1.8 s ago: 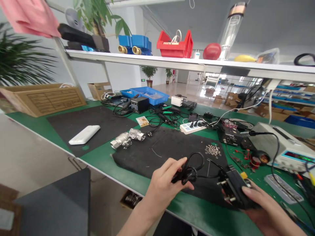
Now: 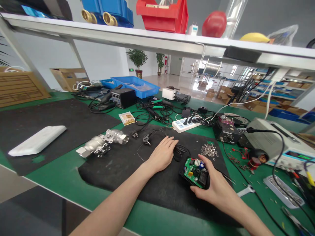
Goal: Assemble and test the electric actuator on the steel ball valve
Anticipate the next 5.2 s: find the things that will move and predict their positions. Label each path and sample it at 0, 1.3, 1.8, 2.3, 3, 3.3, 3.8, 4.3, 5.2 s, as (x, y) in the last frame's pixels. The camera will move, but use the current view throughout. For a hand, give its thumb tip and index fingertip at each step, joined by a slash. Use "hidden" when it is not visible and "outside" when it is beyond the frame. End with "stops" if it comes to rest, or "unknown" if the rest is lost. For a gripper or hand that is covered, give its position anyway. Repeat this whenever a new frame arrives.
black power cord with plug: (178, 150) (173, 146) stops
steel ball valve: (117, 137) (117, 137) (120, 137) (143, 163) (202, 230) (196, 218) (197, 220) (197, 221) (199, 223)
left hand: (171, 151)/(180, 142) (107, 153)/(95, 141) (122, 136)/(119, 129) unknown

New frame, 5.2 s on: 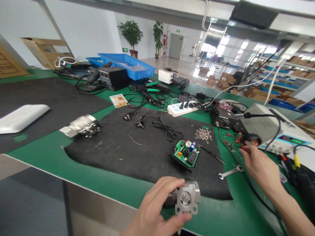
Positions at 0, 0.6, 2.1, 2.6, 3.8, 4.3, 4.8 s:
black electric actuator with green circuit board: (186, 154) (186, 154) (186, 154) (186, 154) (184, 128) (196, 147) (194, 149)
steel ball valve: (186, 197) (181, 196) (184, 195) (183, 199) (208, 186) (211, 187) (210, 190)
left hand: (186, 216)/(184, 184) (181, 214)/(183, 183) (189, 218)/(183, 179) (169, 167)/(164, 154) (200, 127)/(193, 129) (216, 150)/(205, 148) (217, 160)/(196, 147)
right hand: (241, 152)/(243, 150) (186, 205)/(183, 200) (191, 221)/(190, 184) (192, 208)/(189, 185) (204, 193)/(216, 179) (205, 193)/(219, 180) (202, 194)/(219, 182)

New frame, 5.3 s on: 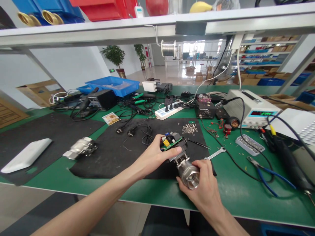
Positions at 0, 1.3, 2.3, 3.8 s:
black electric actuator with green circuit board: (172, 144) (183, 138) (179, 147) (177, 147)
steel ball valve: (188, 173) (192, 165) (191, 173) hidden
left hand: (180, 148)/(171, 140) (189, 138)/(179, 137) (187, 156)/(174, 140) (136, 125)/(136, 120)
right hand: (183, 176)/(193, 164) (186, 170)/(197, 158) (185, 175)/(192, 162) (170, 156)/(185, 132)

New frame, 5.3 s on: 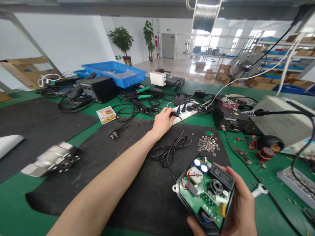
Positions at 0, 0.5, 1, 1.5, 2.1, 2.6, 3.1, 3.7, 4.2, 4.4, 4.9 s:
black electric actuator with green circuit board: (206, 192) (206, 191) (205, 195) (208, 205) (209, 199) (211, 199) (207, 192) (208, 196) (218, 202) (217, 205) (224, 203)
black power cord with plug: (171, 148) (184, 163) stops
steel ball valve: hidden hidden outside outside (230, 233) outside outside (227, 235) (219, 226) (218, 225) (225, 226)
left hand: (174, 117)/(175, 112) (176, 146)/(174, 133) (218, 217)/(182, 165) (216, 222)/(182, 162) (216, 218)/(187, 161) (217, 218)/(187, 161) (216, 222)/(184, 161) (218, 232)/(194, 172) (235, 217)/(214, 208) (233, 209)/(205, 209) (233, 218)/(211, 212)
right hand: (190, 213)/(227, 169) (192, 214)/(229, 170) (219, 235)/(234, 178) (233, 207)/(219, 198) (235, 202)/(222, 198) (238, 204)/(226, 197) outside/(227, 157) (197, 232)/(219, 171) (195, 228)/(220, 172) (195, 228)/(220, 171) (199, 231)/(224, 173)

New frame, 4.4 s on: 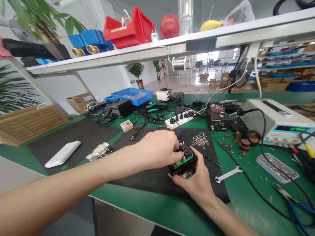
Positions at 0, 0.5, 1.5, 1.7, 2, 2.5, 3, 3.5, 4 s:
black electric actuator with green circuit board: (183, 159) (186, 157) (186, 158) (187, 158) (188, 158) (185, 153) (186, 153) (183, 157) (182, 155)
left hand: (183, 153)/(173, 156) (183, 156)/(176, 157) (184, 152)/(178, 153) (183, 152)/(177, 154) (186, 151)/(178, 152) (189, 168)/(175, 140) (187, 165)/(179, 145) (184, 168)/(176, 145) (188, 167)/(177, 146)
right hand: (175, 175)/(190, 147) (176, 174)/(192, 147) (177, 173)/(193, 147) (177, 173)/(194, 147) (177, 172)/(194, 147) (182, 172)/(196, 146) (187, 177)/(188, 169) stops

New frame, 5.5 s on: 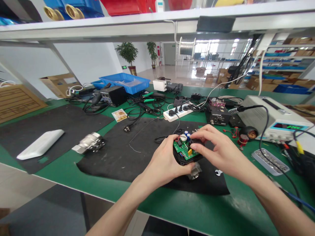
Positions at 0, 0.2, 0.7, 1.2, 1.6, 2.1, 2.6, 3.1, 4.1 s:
black electric actuator with green circuit board: (186, 149) (187, 149) (188, 149) (189, 149) (188, 149) (188, 150) (188, 150) (186, 149) (193, 147)
left hand: (193, 163)/(183, 138) (192, 164)/(181, 138) (192, 163)/(182, 139) (192, 163)/(182, 139) (192, 163)/(181, 139) (193, 165)/(180, 138) (195, 164)/(180, 140) (194, 164)/(180, 140) (198, 158)/(185, 140)
right hand: (195, 145)/(193, 138) (204, 165)/(207, 151) (190, 174)/(195, 159) (189, 175)/(195, 160) (190, 174)/(195, 160) (189, 176)/(195, 160) (204, 148)/(200, 138) (196, 145)/(190, 140) (190, 172)/(194, 166)

